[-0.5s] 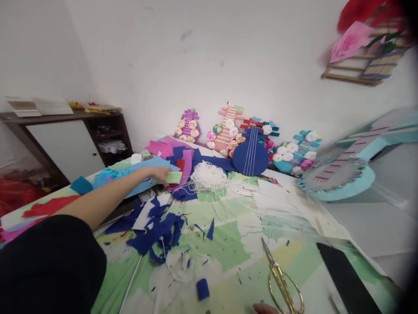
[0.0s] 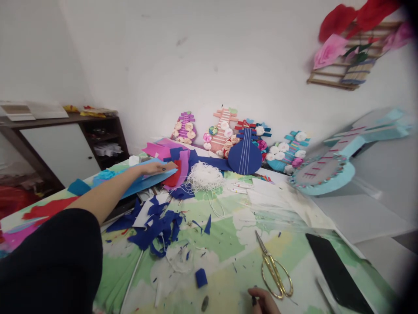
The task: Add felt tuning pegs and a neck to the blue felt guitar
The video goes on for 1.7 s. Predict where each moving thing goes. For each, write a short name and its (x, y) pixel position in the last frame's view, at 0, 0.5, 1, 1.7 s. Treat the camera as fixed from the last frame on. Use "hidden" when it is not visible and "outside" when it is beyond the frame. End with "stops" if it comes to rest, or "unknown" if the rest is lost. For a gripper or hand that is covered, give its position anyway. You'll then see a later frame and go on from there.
light green felt piece: (185, 171) (203, 162) (250, 228) (251, 235)

